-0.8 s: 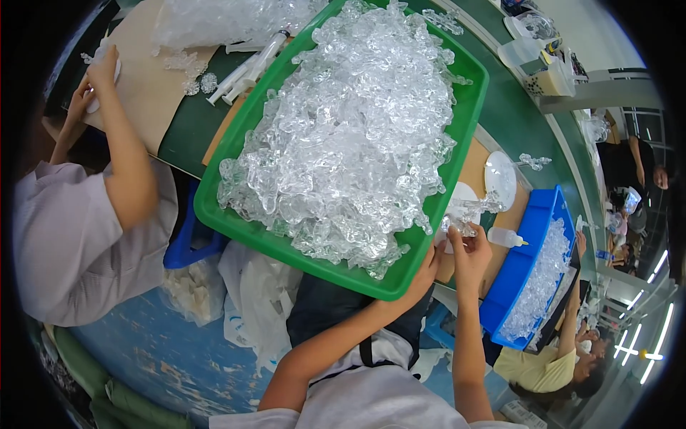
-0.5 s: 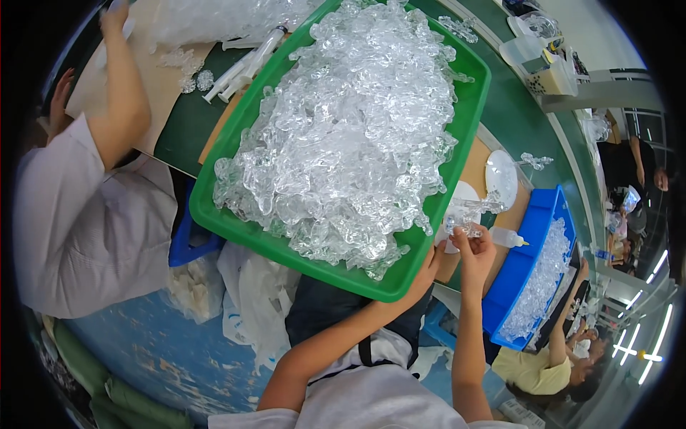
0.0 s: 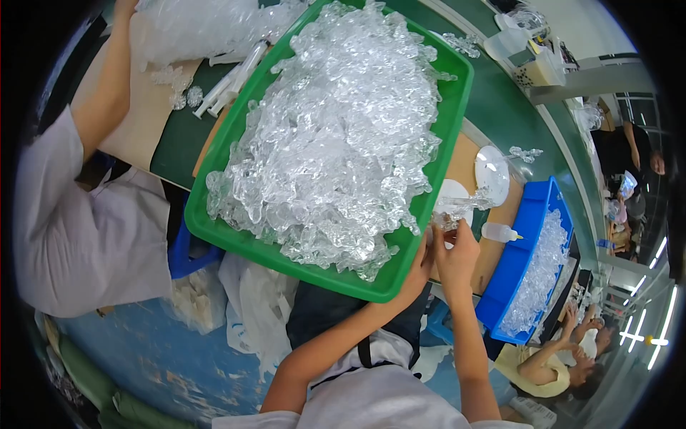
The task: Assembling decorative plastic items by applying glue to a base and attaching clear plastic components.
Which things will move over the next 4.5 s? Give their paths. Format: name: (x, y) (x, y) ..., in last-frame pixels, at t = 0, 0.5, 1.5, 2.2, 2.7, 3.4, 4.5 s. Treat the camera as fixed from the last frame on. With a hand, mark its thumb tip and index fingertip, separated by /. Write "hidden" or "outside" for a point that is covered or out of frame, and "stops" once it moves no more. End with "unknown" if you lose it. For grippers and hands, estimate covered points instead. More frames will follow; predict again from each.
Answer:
small glue bottle with yellow nozzle: (499, 233) (499, 233) (499, 233) (499, 233) (499, 233) (499, 233) (456, 279)
shiny white round base with slots: (452, 206) (436, 216) (428, 223) (443, 223) stops
small clear plastic figure: hidden hidden (567, 224) (564, 309) (512, 258) (508, 253) (508, 253)
left hand: (427, 264)/(431, 243) (420, 268)/(427, 238) (405, 270)/(414, 243) (439, 287)/(445, 262) (419, 265)/(417, 246) (416, 251)/(424, 234) (412, 247)/(423, 233)
right hand: (435, 228)/(447, 226) (498, 139)/(509, 110) (540, 217)/(544, 205) (482, 293)/(498, 272) (451, 247)/(458, 242) (462, 243)/(479, 243) (435, 282)/(448, 270)

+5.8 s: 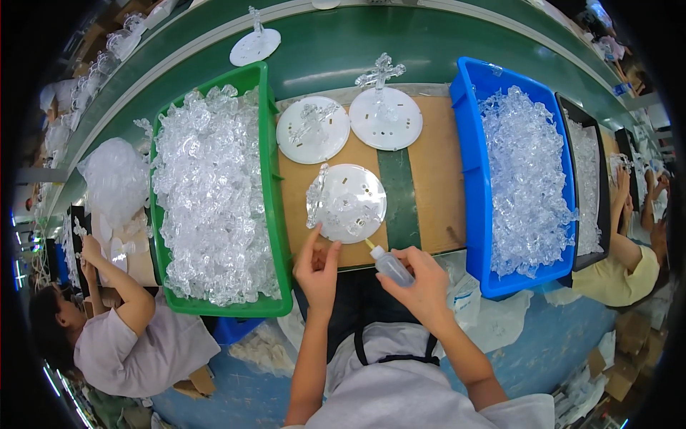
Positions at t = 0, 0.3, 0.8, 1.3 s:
small glue bottle with yellow nozzle: (391, 266) (368, 262) (365, 257) (427, 183)
left hand: (338, 243)/(325, 225) (339, 228)/(328, 206) stops
right hand: (382, 274)/(396, 256) (361, 270)/(375, 254) (360, 265)/(373, 253) (415, 193)/(437, 171)

